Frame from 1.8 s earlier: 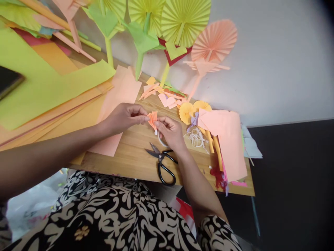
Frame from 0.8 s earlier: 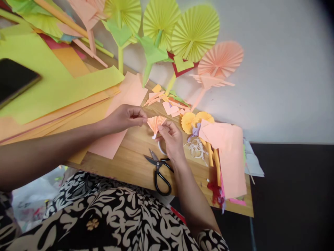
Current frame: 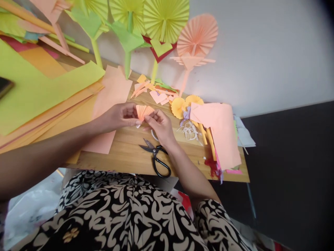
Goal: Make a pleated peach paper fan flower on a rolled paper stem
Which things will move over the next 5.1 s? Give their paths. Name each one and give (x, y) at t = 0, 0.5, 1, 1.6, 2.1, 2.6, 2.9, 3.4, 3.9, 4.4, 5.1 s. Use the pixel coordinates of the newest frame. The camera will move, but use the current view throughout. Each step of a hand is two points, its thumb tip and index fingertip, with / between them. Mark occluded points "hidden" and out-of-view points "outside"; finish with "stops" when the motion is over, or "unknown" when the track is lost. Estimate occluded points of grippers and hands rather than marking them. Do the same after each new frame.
small pleated peach paper fan: (144, 112) (142, 113) (142, 115) (140, 114) (140, 114) (139, 114) (140, 114) (139, 112) (135, 113) (135, 114) (142, 123)
left hand: (144, 124)/(141, 117) (145, 122)/(143, 118) (144, 122)/(143, 120) (147, 124)/(142, 121) (146, 123)/(141, 121) (145, 124)/(139, 121) (144, 123)/(140, 120) (142, 117)/(137, 119) (145, 121)/(133, 123) (144, 123)/(132, 126) (142, 121)/(138, 123)
right hand: (144, 115)/(147, 118) (145, 116)/(146, 118) (150, 112)/(150, 110) (147, 115)/(147, 112) (147, 117)/(147, 112) (150, 115)/(151, 110) (149, 116)/(149, 111) (151, 117)/(150, 109) (145, 120)/(145, 111) (144, 118)/(144, 111) (143, 119)/(143, 114)

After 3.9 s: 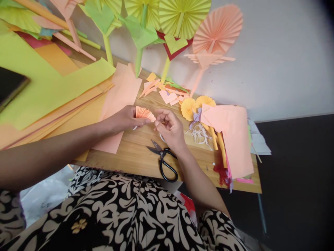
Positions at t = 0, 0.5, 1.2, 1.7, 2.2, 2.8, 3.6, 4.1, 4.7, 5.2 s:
small pleated peach paper fan: (145, 114) (145, 115) (151, 124) (151, 124) (150, 128) (151, 130) (151, 130) (150, 128) (149, 130) (151, 111)
left hand: (154, 123)/(142, 124) (153, 124)/(141, 127) (152, 122)/(147, 124) (151, 120)/(147, 125) (148, 121)/(143, 125) (152, 125)/(148, 123) (150, 123)/(145, 122) (150, 119)/(146, 120) (150, 119)/(146, 122) (153, 122)/(150, 121)
right hand: (154, 122)/(154, 112) (154, 120)/(154, 112) (152, 121)/(152, 115) (151, 121)/(152, 122) (150, 123)/(153, 125) (151, 123)/(155, 126) (151, 123)/(155, 125) (152, 122)/(156, 125) (155, 123)/(150, 121) (154, 118)/(155, 121)

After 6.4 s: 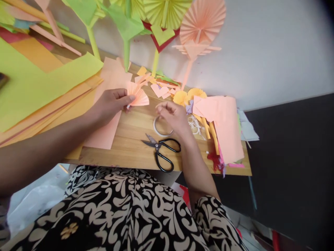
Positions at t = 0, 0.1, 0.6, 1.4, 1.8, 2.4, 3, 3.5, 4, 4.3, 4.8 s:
small pleated peach paper fan: (138, 96) (142, 102) (147, 123) (148, 129) (152, 131) stops
thin white tape roll: (163, 125) (163, 125) (166, 127) (202, 155) stops
tangle of thin white strips: (194, 125) (194, 125) (194, 125) (194, 125) (194, 125) (201, 133) (200, 131) (206, 132) (200, 135) stops
thin white strip: hidden hidden hidden hidden hidden hidden hidden (216, 128) (218, 116) (198, 115) (183, 123)
left hand: (136, 99)/(133, 107) (139, 104)/(133, 111) (145, 120)/(145, 117) (147, 119)/(141, 120) (156, 118)/(153, 119) (200, 130)/(201, 132) (203, 126)/(200, 127) (197, 127)/(196, 129) (214, 119)/(210, 120) (187, 108)/(182, 108) (167, 101)/(159, 103)
right hand: (158, 108)/(158, 111) (174, 101)/(171, 104) (157, 134)/(158, 136) (199, 163)/(196, 161) (195, 130)/(194, 132) (209, 129)/(205, 131) (201, 128)/(198, 120) (240, 121)/(235, 123) (220, 116)/(216, 117) (209, 126)/(206, 127) (213, 129)/(205, 128)

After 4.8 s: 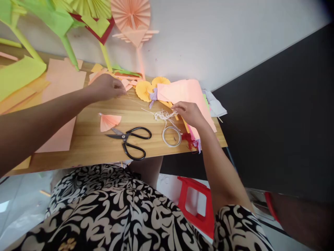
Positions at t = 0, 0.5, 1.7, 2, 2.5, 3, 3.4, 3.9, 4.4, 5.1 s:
thin white strip: (149, 110) (148, 110) hidden hidden hidden (129, 104) (127, 106) (122, 114) (121, 114) (124, 117)
left hand: (125, 91)/(120, 95) (117, 99)/(115, 99) unknown
right hand: (176, 109)/(171, 110) (167, 102)/(161, 102) (175, 114)/(172, 117) (170, 110)/(168, 114) (136, 110)/(133, 102) (144, 107)/(145, 112) (130, 109)/(124, 98) (129, 115)/(129, 118) (125, 114)/(125, 118) (126, 116)/(126, 121)

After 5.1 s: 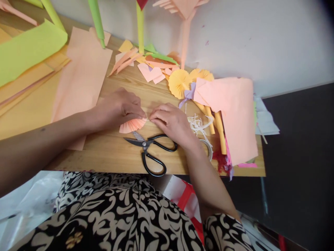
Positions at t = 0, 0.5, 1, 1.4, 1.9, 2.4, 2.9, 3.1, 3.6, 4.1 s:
small pleated peach paper fan: (133, 125) (132, 130) (129, 123) (126, 122) stops
thin white strip: hidden hidden hidden hidden hidden (215, 131) (206, 125) (195, 130) (187, 130) (192, 119)
left hand: (143, 114)/(144, 120) (145, 123)/(142, 124) (141, 117)/(137, 120) (141, 113)/(136, 112) (145, 107)/(137, 110) (143, 113)/(140, 109) (155, 114)/(158, 103) (186, 126)/(180, 126) (199, 133)/(189, 130) (193, 122)/(181, 126)
right hand: (151, 118)/(149, 123) (152, 116)/(149, 122) (244, 115)/(231, 98) (209, 122)/(205, 127) (203, 136)/(202, 140) (224, 128)/(225, 131) (211, 120)/(211, 109) (196, 129)/(196, 107) (182, 135)/(185, 100) (193, 123)/(189, 122)

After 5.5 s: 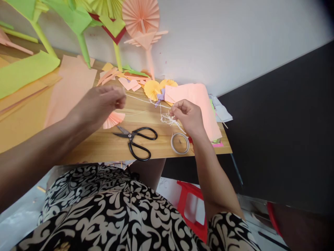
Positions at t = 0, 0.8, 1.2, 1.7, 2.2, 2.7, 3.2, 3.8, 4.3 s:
small pleated peach paper fan: (114, 120) (114, 120) (114, 120) (114, 120) (114, 120) (114, 120) (118, 115) (115, 112) (116, 112)
thin white strip: (148, 101) (117, 113) (97, 120) (93, 123) (102, 116) hidden hidden hidden hidden
right hand: (172, 110)/(173, 112) (177, 144)/(177, 139) (181, 112)/(177, 117) (178, 131)/(181, 121) (126, 125)/(127, 109) (136, 142)/(136, 137) (139, 145)/(141, 134) (141, 126)/(141, 115) (154, 131)/(151, 125)

